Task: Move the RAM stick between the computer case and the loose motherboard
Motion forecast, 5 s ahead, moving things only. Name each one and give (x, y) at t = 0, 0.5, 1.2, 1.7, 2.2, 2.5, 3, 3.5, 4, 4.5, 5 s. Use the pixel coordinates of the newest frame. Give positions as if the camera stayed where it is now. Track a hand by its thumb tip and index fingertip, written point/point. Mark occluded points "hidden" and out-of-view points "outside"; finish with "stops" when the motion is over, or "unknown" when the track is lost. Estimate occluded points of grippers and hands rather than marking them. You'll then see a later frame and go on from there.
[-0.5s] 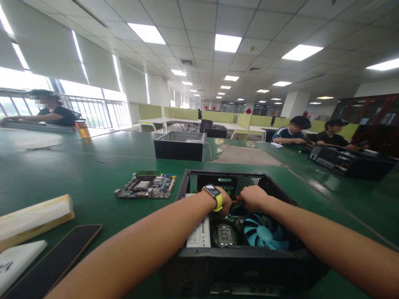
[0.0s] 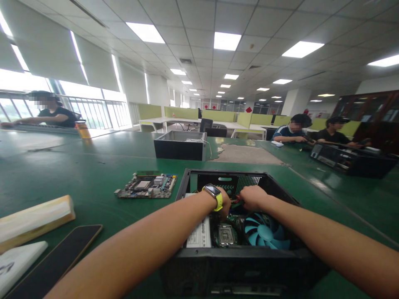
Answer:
black open computer case with blue fan: (240, 233) (240, 233) (240, 233) (240, 233) (245, 227) (265, 200) (296, 174) stops
loose motherboard: (147, 186) (147, 186) (147, 186) (145, 187) (148, 187) (164, 192) (208, 226) (212, 233) stops
green RAM stick: hidden hidden hidden (246, 235) hidden hidden hidden (228, 199) (207, 205) stops
left hand: (221, 224)/(219, 218) (223, 225)/(219, 218) (226, 219)/(222, 211) (161, 179)/(157, 173) (154, 192)/(154, 189) (171, 200)/(170, 198) (218, 246)/(216, 243) (200, 205)/(198, 202) (194, 207)/(193, 206) (193, 206)/(192, 201) (192, 207)/(192, 202)
right hand: (246, 205)/(245, 202) (245, 205)/(244, 202) (246, 207)/(242, 203) (225, 228)/(202, 243) (164, 287)/(161, 274) (209, 227)/(204, 211) (273, 198)/(271, 193) (227, 200)/(224, 203) (222, 207)/(219, 205) (222, 208)/(219, 200) (223, 205)/(219, 199)

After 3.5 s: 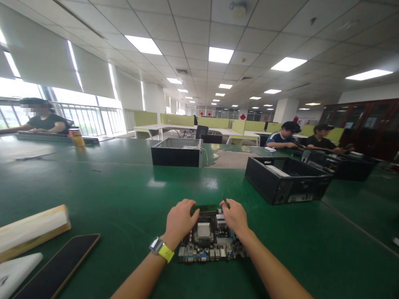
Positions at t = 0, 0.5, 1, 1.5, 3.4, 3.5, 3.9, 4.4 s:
black open computer case with blue fan: (287, 179) (287, 179) (287, 179) (287, 179) (287, 178) (286, 179) (280, 185) (250, 215)
loose motherboard: (211, 237) (208, 238) (208, 238) (208, 238) (192, 216) (181, 209) (156, 191) (155, 194)
green RAM stick: (225, 203) (206, 210) (205, 211) (205, 210) (285, 169) (285, 171) (279, 183) (218, 237)
left hand: (199, 210)/(197, 207) (193, 212)/(192, 211) (192, 212)/(190, 207) (191, 213)/(191, 207) (203, 235)/(207, 226) (191, 222)/(195, 215) (179, 203)/(184, 189) (228, 204)/(228, 206)
right hand: (224, 204)/(221, 208) (220, 212)/(216, 209) (220, 212)/(217, 205) (220, 210)/(217, 204) (281, 171)/(281, 173) (282, 172)/(281, 173) (274, 181)/(271, 181) (212, 236)/(211, 217)

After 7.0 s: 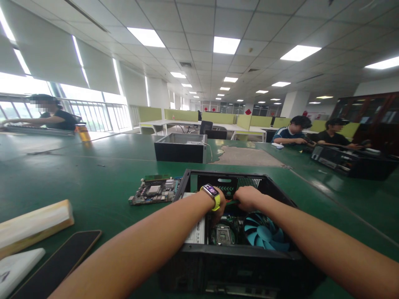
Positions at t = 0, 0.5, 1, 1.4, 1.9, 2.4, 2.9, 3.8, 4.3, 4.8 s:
black open computer case with blue fan: (238, 231) (238, 231) (238, 231) (238, 231) (238, 231) (235, 228) (270, 199) (295, 182) stops
loose motherboard: (156, 191) (156, 191) (156, 191) (156, 191) (156, 191) (154, 192) (159, 188) (223, 233) (233, 251) (233, 251)
green RAM stick: (231, 202) (230, 201) (232, 204) (232, 205) (248, 170) (224, 197) (206, 217) (243, 199) (240, 209) (235, 214)
left hand: (216, 228)/(214, 220) (215, 227)/(214, 218) (219, 227)/(218, 219) (214, 231)/(213, 222) (188, 165)/(186, 163) (170, 196)/(169, 191) (169, 195)/(167, 191) (238, 259)/(236, 240) (212, 210)/(212, 199) (206, 218)/(206, 218)
right hand: (241, 205)/(238, 203) (239, 204)/(237, 202) (244, 207)/(240, 205) (244, 208)/(240, 204) (235, 168)/(223, 182) (160, 285)/(156, 274) (208, 222)/(204, 207) (238, 195)/(239, 204) (236, 208)/(237, 215) (236, 219)/(235, 223)

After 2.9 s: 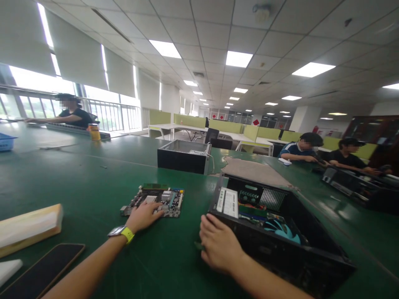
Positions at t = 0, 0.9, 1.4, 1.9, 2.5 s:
black open computer case with blue fan: (274, 233) (304, 213) stops
loose motherboard: (154, 202) (217, 267) (226, 294) stops
green RAM stick: (199, 246) (243, 228) (239, 239) (233, 245) (223, 269)
left hand: (163, 212)/(163, 205) outside/(231, 281) (206, 239)/(208, 223) (199, 246)/(200, 246) (186, 270)/(188, 269)
right hand: (201, 253)/(199, 233) (238, 222)/(238, 232) (235, 238)/(235, 245) (234, 252)/(232, 256) (228, 279)/(221, 278)

